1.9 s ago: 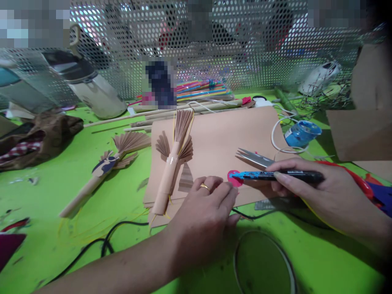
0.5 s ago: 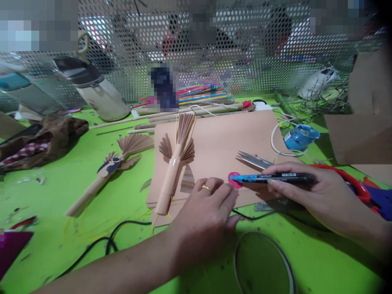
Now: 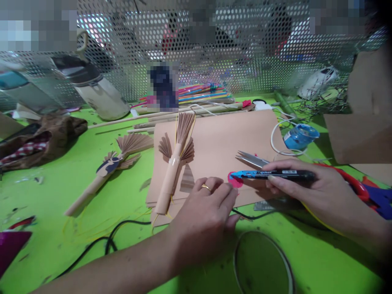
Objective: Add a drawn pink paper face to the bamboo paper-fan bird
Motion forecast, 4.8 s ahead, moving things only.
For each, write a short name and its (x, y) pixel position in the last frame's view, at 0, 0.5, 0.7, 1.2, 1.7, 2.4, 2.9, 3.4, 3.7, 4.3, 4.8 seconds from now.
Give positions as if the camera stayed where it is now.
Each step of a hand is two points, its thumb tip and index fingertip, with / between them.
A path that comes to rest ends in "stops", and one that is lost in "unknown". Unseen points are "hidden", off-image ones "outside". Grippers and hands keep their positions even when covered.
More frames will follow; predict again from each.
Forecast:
black marker with blue paint-covered tip: (273, 175) (283, 168) (276, 171) (272, 175) stops
right hand: (270, 180)/(264, 171) (280, 169)/(271, 162) (274, 173)/(269, 167) (268, 178)/(261, 170) (266, 181)/(258, 173) (264, 182)/(258, 175) (264, 181)/(258, 174) (268, 177)/(260, 171) (264, 181)/(257, 174) stops

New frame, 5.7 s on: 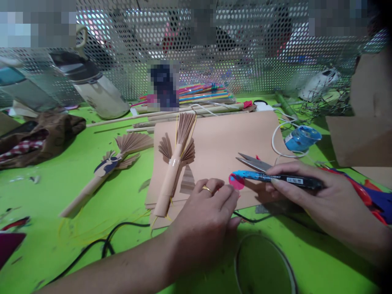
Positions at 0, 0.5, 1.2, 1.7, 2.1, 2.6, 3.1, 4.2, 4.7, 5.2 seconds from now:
right hand: (273, 182)/(269, 176) (269, 182)/(266, 177) (267, 186)/(262, 179) (269, 187)/(263, 177) (272, 188)/(265, 179) (269, 190)/(262, 181) (271, 188)/(264, 180) (275, 187)/(268, 177) (271, 187)/(265, 178) (274, 186)/(268, 178)

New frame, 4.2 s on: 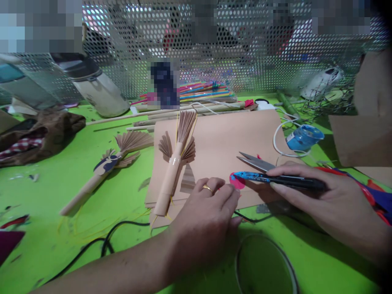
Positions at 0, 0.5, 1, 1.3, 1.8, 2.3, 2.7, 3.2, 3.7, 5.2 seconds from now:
black marker with blue paint-covered tip: (279, 180) (277, 181) (282, 179) (279, 180) (277, 181) (281, 179) (278, 181) (278, 180) (290, 170) (290, 170)
right hand: (277, 186)/(269, 176) (273, 186)/(267, 177) (276, 185)/(270, 177) (275, 185)/(269, 176) (272, 186)/(266, 178) (277, 184)/(270, 176) (273, 186)/(268, 176) (273, 187)/(267, 177) (285, 176)/(278, 166) (286, 170)/(279, 168)

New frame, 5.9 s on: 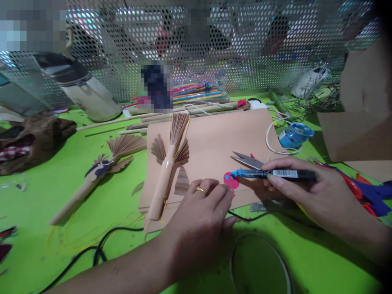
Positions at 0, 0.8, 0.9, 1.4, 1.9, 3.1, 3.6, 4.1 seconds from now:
black marker with blue paint-covered tip: (273, 174) (268, 179) (268, 179) (269, 178) (283, 167) (275, 182) stops
right hand: (270, 177)/(264, 172) (262, 185)/(256, 176) (263, 185)/(256, 176) (266, 184)/(258, 175) (281, 168)/(273, 163) (269, 183)/(263, 180) stops

